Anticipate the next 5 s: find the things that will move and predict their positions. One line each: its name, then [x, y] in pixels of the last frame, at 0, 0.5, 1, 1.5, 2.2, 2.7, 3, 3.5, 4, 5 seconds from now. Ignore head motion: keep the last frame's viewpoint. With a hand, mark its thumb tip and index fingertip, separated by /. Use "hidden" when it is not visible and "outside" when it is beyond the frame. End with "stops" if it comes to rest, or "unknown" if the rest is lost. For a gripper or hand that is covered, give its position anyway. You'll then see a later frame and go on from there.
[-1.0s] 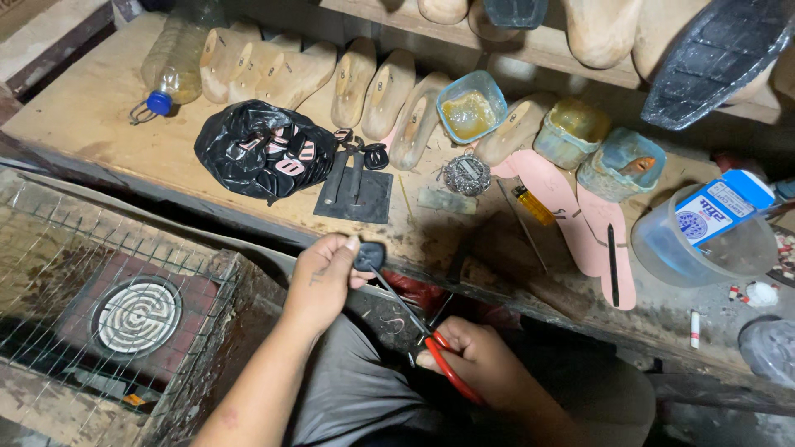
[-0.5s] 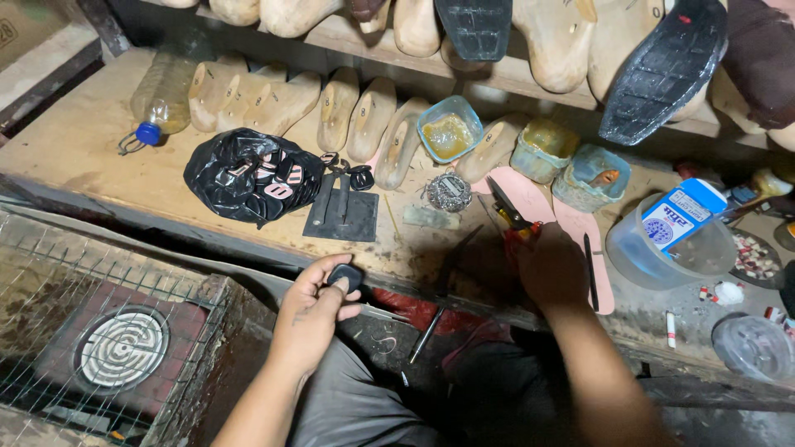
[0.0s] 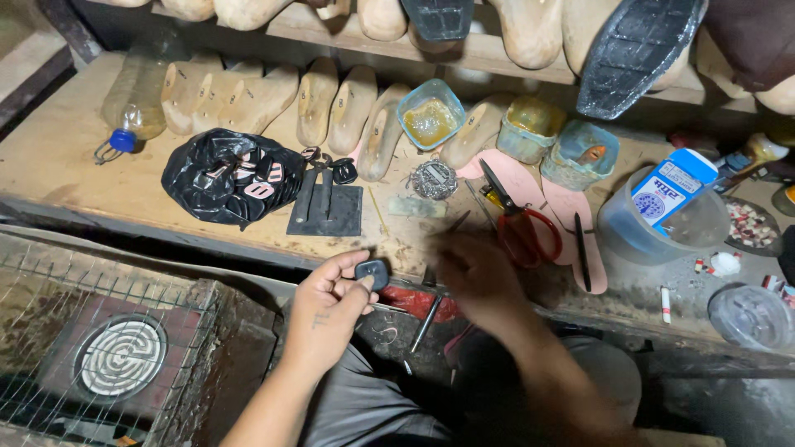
small black buckle with pink backing: [371, 274] [384, 282] [380, 283] [382, 290] [384, 278] [385, 282] [391, 284] [382, 286] [382, 285] [366, 254]
cobbler's hammer with wooden handle: [485, 259] [485, 259] [485, 259] [485, 259] [485, 259] [485, 259] [485, 259] [485, 259] [485, 259] [472, 250]
left hand: [367, 285]/[369, 259] [379, 296]/[383, 271] [377, 292]/[381, 265] [376, 303]/[382, 272] [368, 283]/[379, 285] [381, 291]/[390, 279] [381, 301]/[390, 272] [378, 294]/[385, 270] [381, 294]/[384, 275] [362, 272]/[368, 257]
right hand: [439, 262]/[435, 248] [398, 282]/[388, 270] [397, 302]/[388, 285] [400, 306]/[396, 293] [407, 286]/[402, 272] [401, 287]/[395, 277] [397, 291]/[399, 283] [395, 302]/[391, 291] [400, 302]/[397, 288] [465, 273]/[474, 244]

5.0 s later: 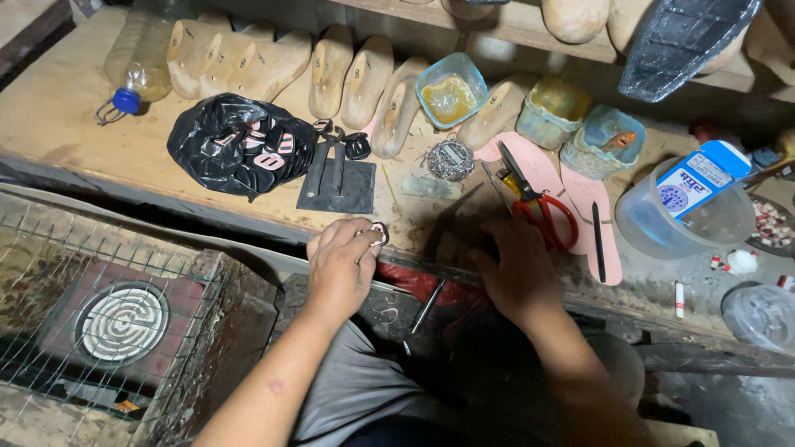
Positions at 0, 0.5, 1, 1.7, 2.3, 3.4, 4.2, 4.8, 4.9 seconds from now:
small black buckle with pink backing: [378, 233] [375, 236] [376, 236] [374, 239] [365, 223] [376, 249] [392, 259] [379, 255] [384, 258]
cobbler's hammer with wooden handle: [487, 235] [438, 240] [428, 236] [419, 242] [452, 235] [433, 286] [437, 292] [453, 260] [451, 249]
left hand: [373, 252]/[379, 237] [367, 251]/[361, 217] [369, 251]/[361, 217] [367, 249]/[356, 213] [356, 224]/[363, 214] [366, 250]/[374, 236] [373, 268]/[387, 258] [361, 254]/[364, 248] [372, 251]/[373, 243]
right hand: [477, 258]/[488, 229] [415, 250]/[428, 241] [408, 245]/[402, 222] [394, 257]/[397, 237] [436, 250]/[453, 223] [413, 286]/[414, 268] [403, 296]/[404, 283] [437, 277]/[450, 244] [431, 266]/[447, 238]

